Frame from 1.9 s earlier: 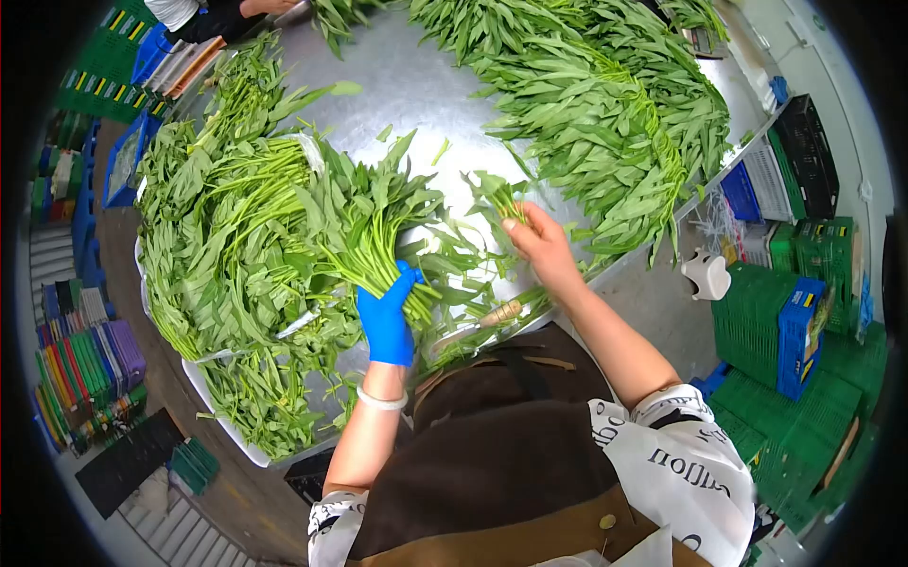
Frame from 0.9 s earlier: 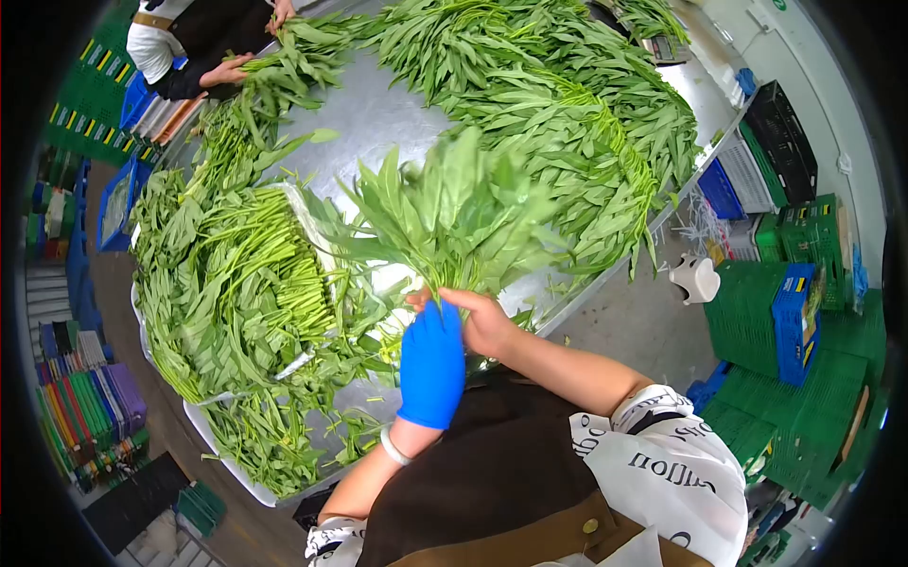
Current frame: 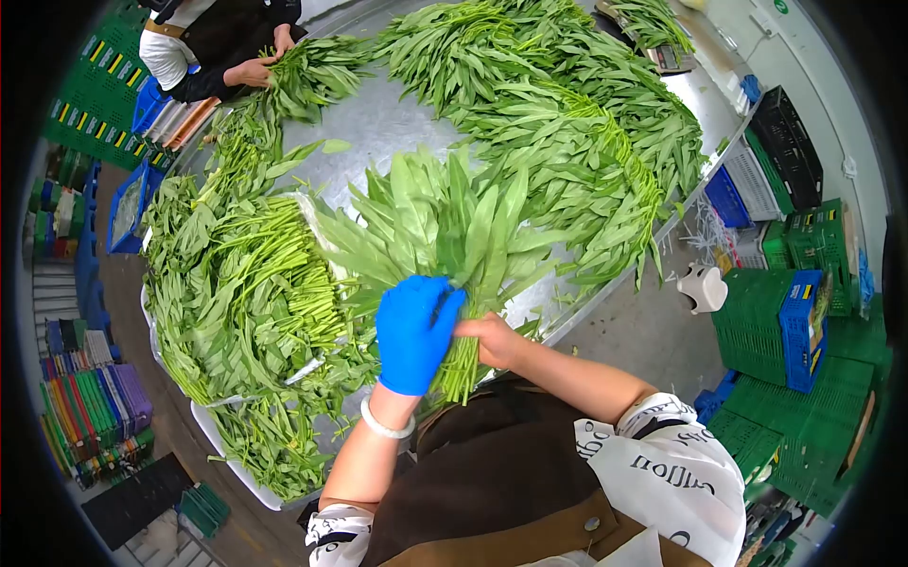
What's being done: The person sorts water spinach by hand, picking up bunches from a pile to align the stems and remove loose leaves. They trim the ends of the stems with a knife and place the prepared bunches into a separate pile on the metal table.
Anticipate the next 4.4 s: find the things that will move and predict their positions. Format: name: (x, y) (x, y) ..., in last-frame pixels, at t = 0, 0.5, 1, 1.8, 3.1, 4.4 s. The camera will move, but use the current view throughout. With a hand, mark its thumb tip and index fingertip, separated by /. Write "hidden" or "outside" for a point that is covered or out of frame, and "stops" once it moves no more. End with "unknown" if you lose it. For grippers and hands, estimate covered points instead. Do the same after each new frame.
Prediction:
bunch of water spinach: (443, 255) (434, 248) (441, 262) (380, 337) (522, 104) hidden
small knife with a wooden handle: (484, 358) (484, 358) (484, 358) (484, 358) (484, 358) (485, 331)
left hand: (460, 303)/(448, 285) (384, 327)/(374, 317) (325, 336)/(356, 353) (322, 356)/(354, 329) (387, 276)/(397, 271) (338, 435)/(333, 416)
right hand: (448, 327)/(433, 311) (436, 324)/(432, 324) (442, 338)/(434, 320) (444, 347)/(438, 310) (567, 83)/(544, 62) (521, 330)/(518, 323)

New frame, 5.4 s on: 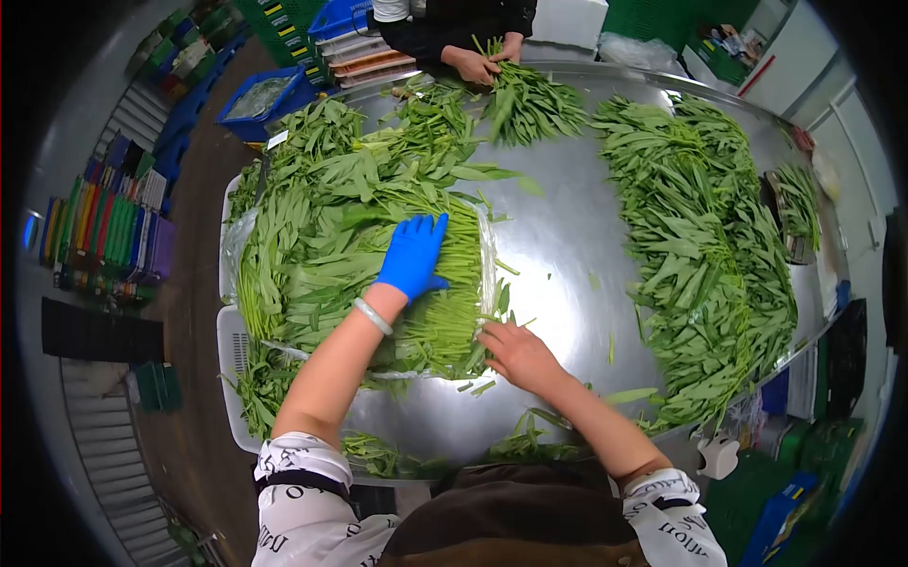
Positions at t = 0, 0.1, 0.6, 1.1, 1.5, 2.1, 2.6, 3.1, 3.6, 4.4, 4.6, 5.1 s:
bunch of water spinach: (383, 234) (383, 234) (394, 224) (411, 242) (378, 228) (363, 225) (387, 247) (233, 264) (376, 375) (401, 464) (446, 477) (474, 470)
left hand: (443, 273)/(446, 215) (441, 275)/(442, 222) (452, 242)/(446, 227) (431, 259)/(438, 231) (382, 233)/(378, 201) (372, 233)/(368, 199) (386, 261)/(392, 222) (128, 291)/(118, 232) (370, 389)/(343, 310) (417, 458)/(415, 427) (466, 462)/(465, 434) (491, 457)/(501, 426)
right hand: (490, 361)/(484, 337) (498, 366)/(493, 344) (510, 361)/(506, 353) (509, 377)/(507, 368) (471, 294)/(474, 262) (457, 238)/(458, 212) (435, 241)/(436, 225) (411, 287)/(408, 247) (402, 424)/(411, 338) (580, 430)/(588, 411) (574, 437)/(575, 423) (560, 456)/(560, 441)

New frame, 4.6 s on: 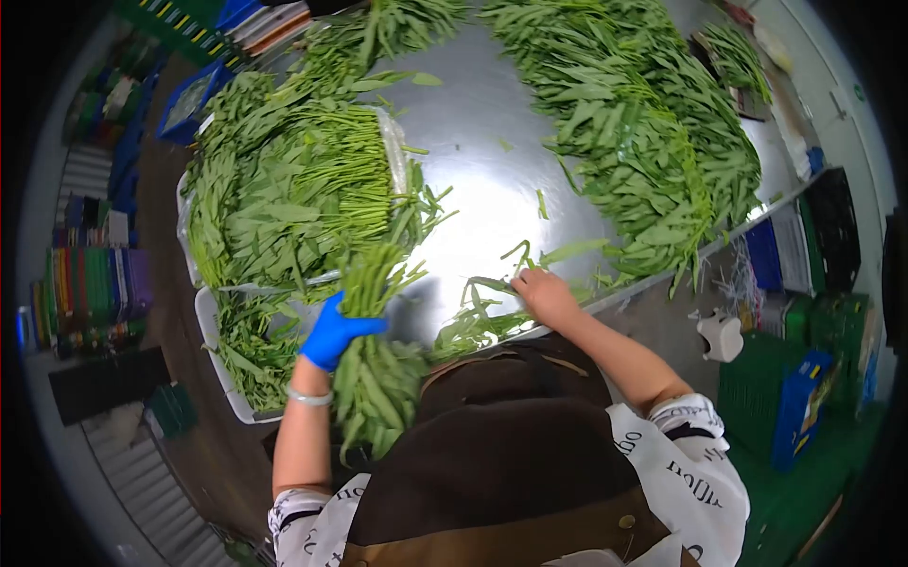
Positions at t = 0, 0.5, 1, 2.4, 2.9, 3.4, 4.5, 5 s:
bunch of water spinach: (369, 347) (392, 330) (396, 341) (454, 294) (456, 271) (463, 260) (454, 284) (467, 295)
small knife with a wooden handle: (508, 286) (462, 285) (419, 291) hidden hidden hidden hidden hidden
left hand: (383, 325)/(381, 297) (406, 313)/(415, 282) (419, 329)/(434, 296) (401, 266)/(392, 254) (427, 307)/(420, 271) (388, 281)/(396, 271) (360, 281)/(366, 258) (323, 273)/(325, 263)
right hand: (525, 303)/(521, 286) (480, 298)/(469, 276) (444, 300)/(435, 285) (497, 328)/(476, 272) (496, 320)/(483, 258) (532, 291)/(506, 225) (547, 299)/(487, 255) (553, 314)/(502, 261)

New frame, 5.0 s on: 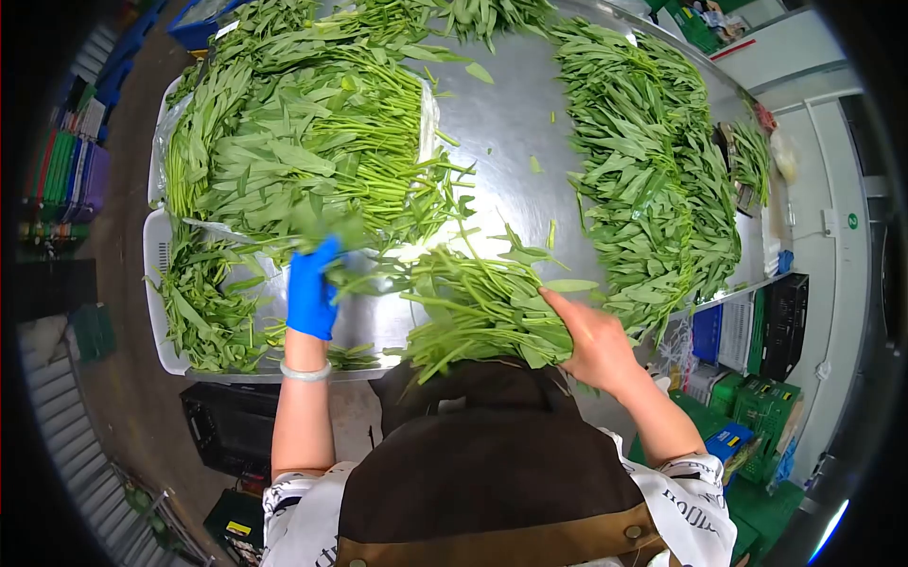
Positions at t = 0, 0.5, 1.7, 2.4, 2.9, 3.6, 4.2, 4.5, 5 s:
bunch of water spinach: (494, 312) (501, 299) (514, 295) (514, 291) (485, 314) (504, 335) (530, 308) (537, 309) (553, 311)
left hand: (334, 243)/(336, 231) (391, 276)/(395, 242) (453, 305)/(463, 288) (459, 283)/(459, 268) (448, 293)/(447, 267) (367, 268)/(372, 236) (430, 286)/(431, 244) (365, 204)/(369, 194) (359, 200)/(364, 185)
right hand: (568, 349)/(547, 290) (550, 352)/(551, 284) (537, 347)/(541, 284) (538, 351)/(545, 287) (542, 359)/(531, 300) (565, 371)/(555, 316) (569, 370)/(549, 316) (577, 375)/(555, 319) (585, 366)/(563, 316)

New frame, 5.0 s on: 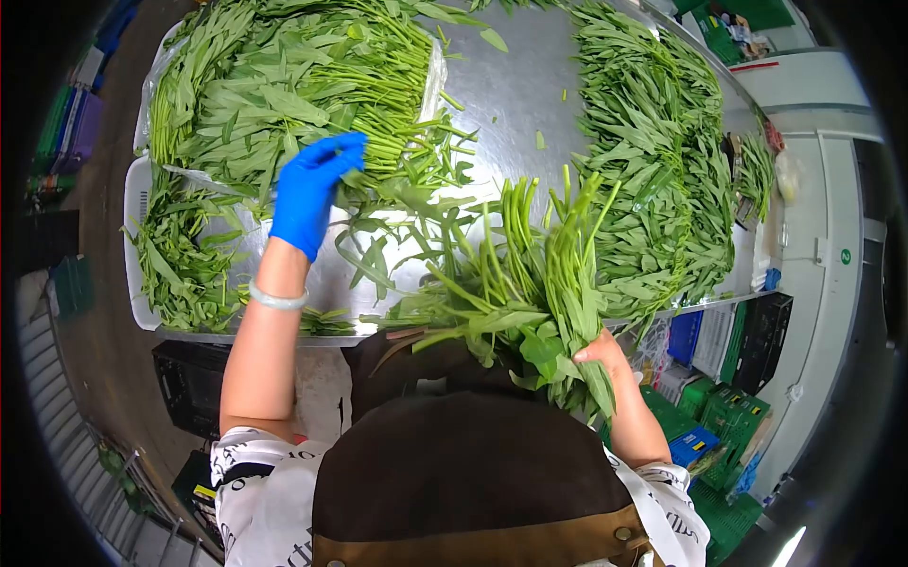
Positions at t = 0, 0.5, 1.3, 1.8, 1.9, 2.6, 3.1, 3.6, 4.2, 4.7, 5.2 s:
bunch of water spinach: (546, 295) (540, 289) (542, 291) (534, 287) (532, 281) (525, 292) (557, 278) (459, 267) (431, 255) (440, 265) (443, 264)
left hand: (352, 154)/(359, 138) (441, 278)/(446, 268) (405, 171)/(409, 146) (385, 173)/(400, 145) (452, 224)/(474, 197) (376, 145)/(370, 125) (347, 153)/(346, 127) (461, 231)/(469, 197) (437, 217)/(461, 193) (444, 218)/(473, 200) (445, 220)/(467, 197)
right hand: (574, 358)/(555, 301) (560, 347)/(539, 294) (571, 360)/(544, 298) (566, 357)/(538, 295) (561, 354)/(530, 293) (565, 359)/(534, 302) (573, 335)/(550, 285) (464, 334)/(492, 259) (457, 286)/(470, 266) (484, 253)/(495, 245) (490, 245)/(498, 239)

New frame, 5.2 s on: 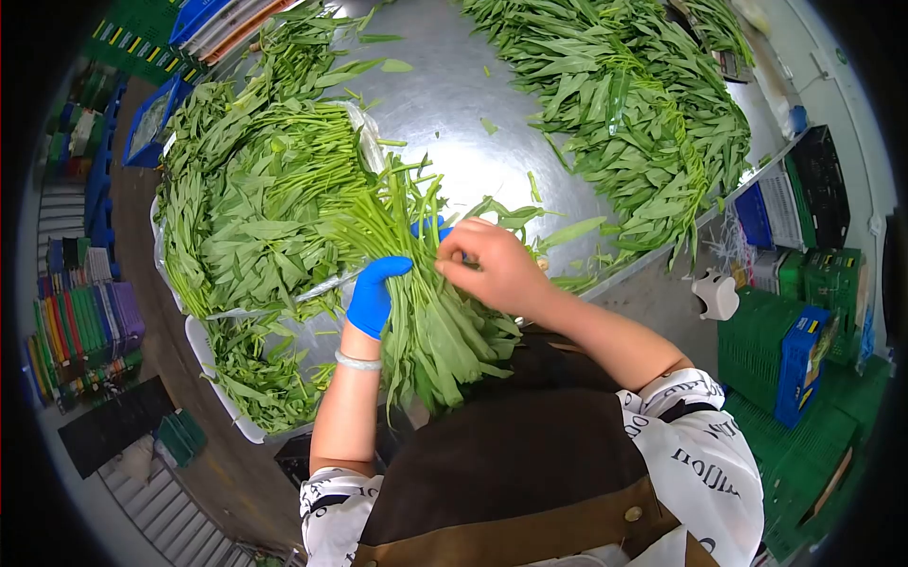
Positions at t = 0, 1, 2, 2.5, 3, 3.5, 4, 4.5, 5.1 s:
bunch of water spinach: (426, 298) (442, 305) (524, 206) (557, 165) (495, 223) (487, 228) (476, 181) (463, 198) (462, 208)
left hand: (402, 264)/(422, 230) (438, 271)/(446, 250) unknown
right hand: (442, 267)/(449, 257) (489, 182)/(486, 194) unknown

